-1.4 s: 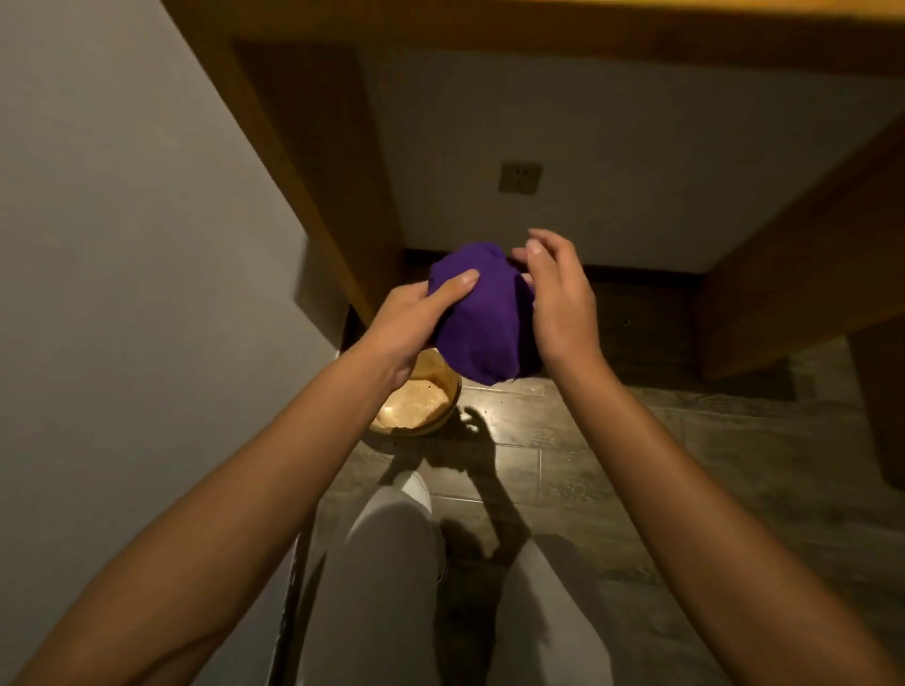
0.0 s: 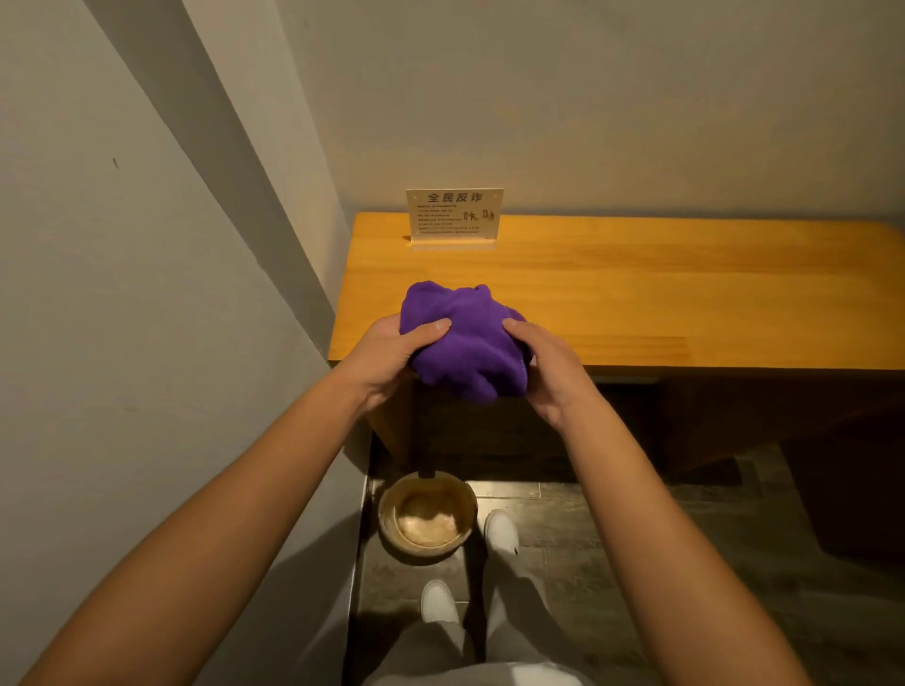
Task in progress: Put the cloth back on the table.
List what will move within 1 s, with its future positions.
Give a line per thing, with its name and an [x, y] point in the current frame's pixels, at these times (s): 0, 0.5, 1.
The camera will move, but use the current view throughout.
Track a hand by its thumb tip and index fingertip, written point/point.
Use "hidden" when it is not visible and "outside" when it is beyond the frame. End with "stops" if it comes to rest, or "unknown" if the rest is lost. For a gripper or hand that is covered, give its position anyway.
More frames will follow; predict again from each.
purple cloth: [465, 339] [457, 319] [452, 321]
left hand: [450, 325]/[448, 318] [438, 295]/[404, 285] [450, 347]/[433, 287]
right hand: [499, 320]/[493, 323] [484, 299]/[503, 284] [461, 348]/[460, 284]

